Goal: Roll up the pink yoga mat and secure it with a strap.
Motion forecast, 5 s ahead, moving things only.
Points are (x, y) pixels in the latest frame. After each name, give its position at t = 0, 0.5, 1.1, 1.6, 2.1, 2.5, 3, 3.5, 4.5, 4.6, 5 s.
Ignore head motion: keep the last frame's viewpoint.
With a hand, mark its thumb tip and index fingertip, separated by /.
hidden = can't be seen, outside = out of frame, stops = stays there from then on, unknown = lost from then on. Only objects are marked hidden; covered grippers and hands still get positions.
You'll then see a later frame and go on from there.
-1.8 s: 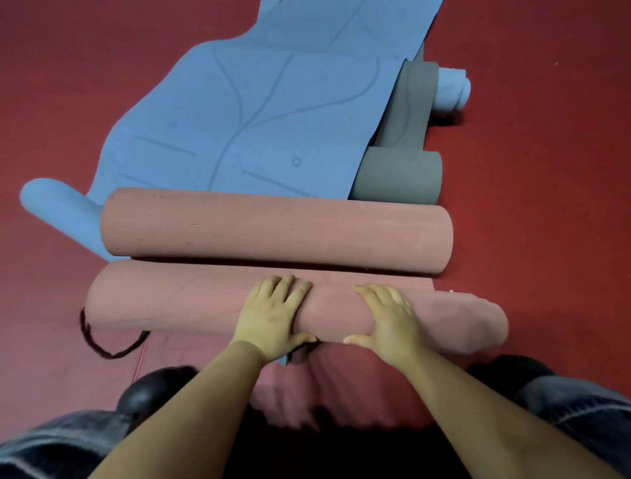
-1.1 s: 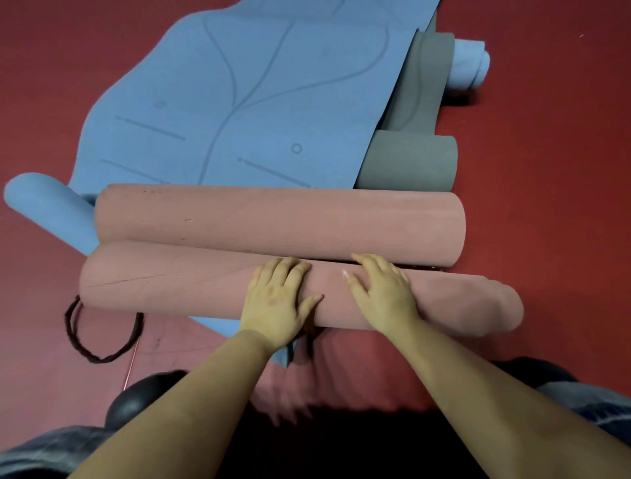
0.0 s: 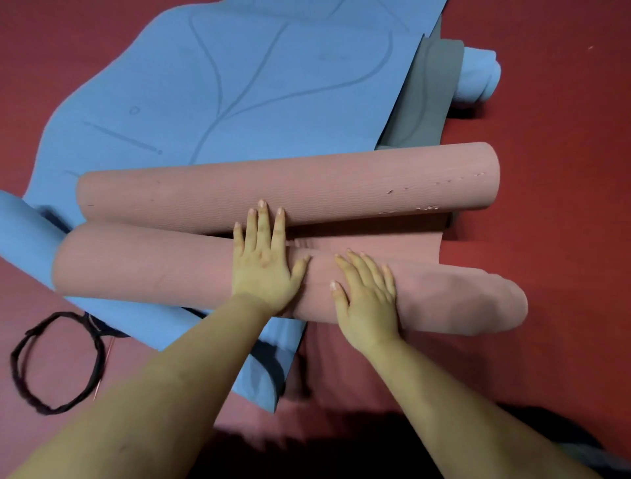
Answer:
pink yoga mat: (308, 272) (315, 260) (299, 253) (285, 259) (284, 256) (283, 248) (286, 240) (298, 236) (301, 203) (303, 198) (300, 203)
left hand: (308, 254)/(276, 208) (317, 235)/(280, 187) (288, 253)/(274, 220) (242, 213)/(184, 198) (244, 206)/(189, 178) (219, 137)/(185, 109) (268, 211)/(208, 184) (303, 245)/(266, 189) (304, 211)/(269, 169) (303, 202)/(266, 160) (304, 210)/(275, 164)
right hand: (335, 283)/(339, 261) (334, 274)/(341, 247) (315, 249)/(310, 222) (302, 282)/(297, 253) (302, 271)/(298, 247) (302, 272)/(295, 250) (301, 244)/(303, 216) (306, 243)/(335, 194) (316, 222)/(330, 187) (315, 214)/(330, 177) (323, 274)/(325, 206)

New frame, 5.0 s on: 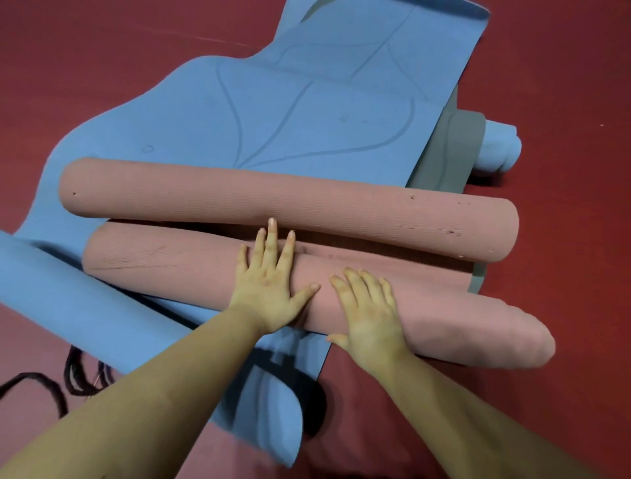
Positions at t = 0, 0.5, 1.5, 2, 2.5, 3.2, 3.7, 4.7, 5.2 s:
pink yoga mat: (314, 273) (315, 306) outside outside (310, 456) (320, 392) (323, 352) (331, 312) (338, 339)
left hand: (319, 286)/(290, 228) (279, 346)/(298, 265) outside/(290, 470) outside/(287, 432) outside/(283, 358) (339, 412)/(290, 318) (331, 366)/(292, 289) (306, 348)/(312, 257) (321, 319)/(314, 337)
right hand: (331, 351)/(340, 277) (331, 366)/(339, 298) outside (334, 429)/(353, 370) outside/(363, 431) (354, 383)/(380, 325) (346, 338)/(372, 291) (339, 349)/(360, 266) (333, 380)/(355, 291)

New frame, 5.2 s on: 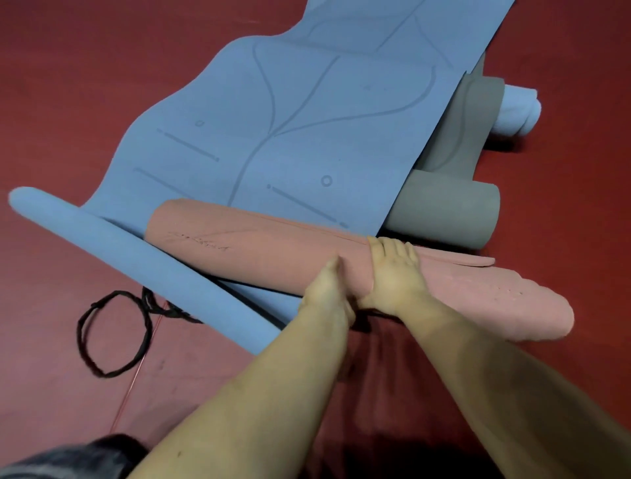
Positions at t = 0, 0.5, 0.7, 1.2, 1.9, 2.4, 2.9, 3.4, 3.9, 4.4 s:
pink yoga mat: (355, 269) (359, 255) (337, 181) hidden hidden hidden hidden hidden hidden hidden
left hand: (341, 248)/(336, 269) (355, 229)/(334, 253) (373, 207)/(322, 216) unknown
right hand: (351, 301)/(371, 232) (335, 317)/(404, 259) (375, 270)/(447, 206) unknown

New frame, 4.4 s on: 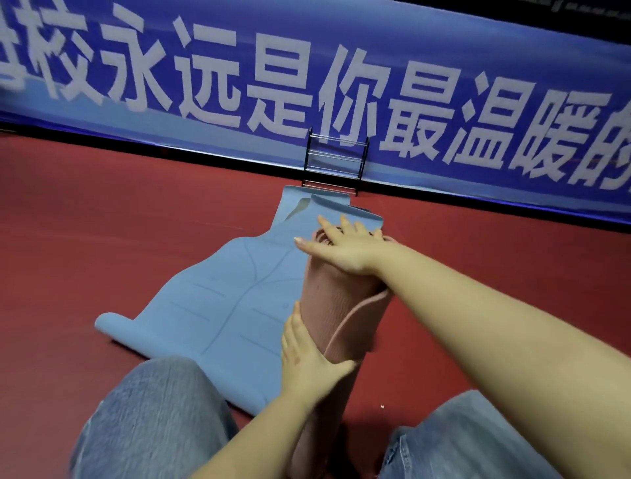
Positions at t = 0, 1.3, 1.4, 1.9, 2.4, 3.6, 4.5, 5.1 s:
pink yoga mat: (335, 356) (334, 357) (332, 354) (328, 355) (335, 351) (248, 353) (250, 342) (362, 337)
black loop strap: hidden hidden hidden hidden hidden (136, 388) (197, 294) (372, 238)
left hand: (363, 356)/(291, 300) (358, 348)/(287, 294) (358, 347)/(288, 294) (355, 336)/(291, 289) (352, 318)/(303, 276) (150, 410)/(141, 403) (199, 294)/(197, 302) (385, 249)/(395, 239)
right hand: (305, 208)/(324, 186) (307, 234)/(324, 229) (332, 194)/(338, 205) (371, 260)/(385, 248) (323, 275)/(354, 239) (165, 374)/(163, 346) (207, 320)/(209, 286) (364, 286)/(442, 251)

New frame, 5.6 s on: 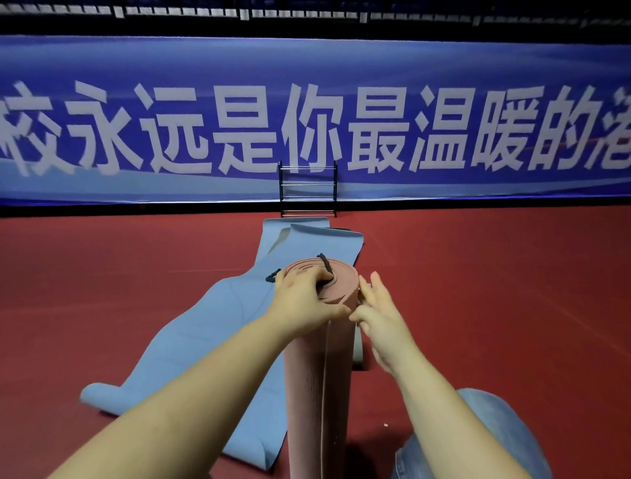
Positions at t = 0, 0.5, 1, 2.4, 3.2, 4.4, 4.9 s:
pink yoga mat: (320, 375) (317, 378) (313, 373) (309, 389) (309, 382) (314, 371) (311, 366)
black loop strap: (306, 267) (310, 278) (319, 289) (307, 299) (303, 307) (312, 375) (310, 372)
left hand: (353, 308)/(335, 274) (343, 314)/(335, 272) (332, 307)/(318, 285) (292, 290)/(286, 289) (275, 300)/(275, 308) (282, 376)/(275, 386) (287, 348)/(287, 357)
right hand: (352, 317)/(368, 271) (341, 272)/(325, 263) (356, 294)/(355, 292) (329, 307)/(326, 278) (327, 299)/(337, 271) (343, 362)/(345, 367) (346, 341)/(335, 339)

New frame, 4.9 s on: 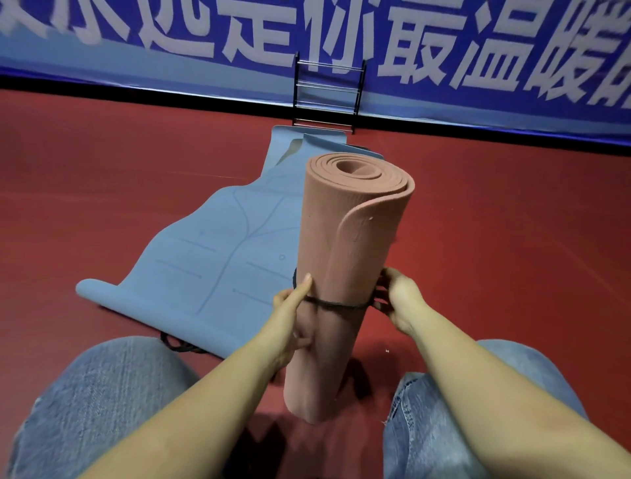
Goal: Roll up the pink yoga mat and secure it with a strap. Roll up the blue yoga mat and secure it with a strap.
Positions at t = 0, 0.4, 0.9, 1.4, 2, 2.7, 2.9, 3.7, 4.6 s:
pink yoga mat: (333, 298) (332, 298) (326, 291) (326, 291) (331, 298) (478, 242) (496, 283) (485, 352) (455, 345)
black loop strap: (333, 305) (332, 308) (328, 316) (320, 330) (330, 329) (479, 250) (496, 288) (482, 349) (443, 339)
left hand: (310, 276)/(306, 284) (298, 270)/(301, 294) (292, 306)/(289, 312) (284, 327)/(281, 335) (320, 289)/(299, 272) (459, 210)/(433, 222) (480, 248)/(456, 265) (467, 364)/(457, 346) (277, 311)/(290, 292)
right hand: (376, 275)/(365, 271) (375, 266)/(373, 271) (367, 289)/(366, 293) (352, 303)/(361, 309) (358, 280)/(354, 285) (490, 193)/(479, 218) (505, 241)/(499, 272) (475, 349)/(494, 350) (355, 276)/(357, 257)

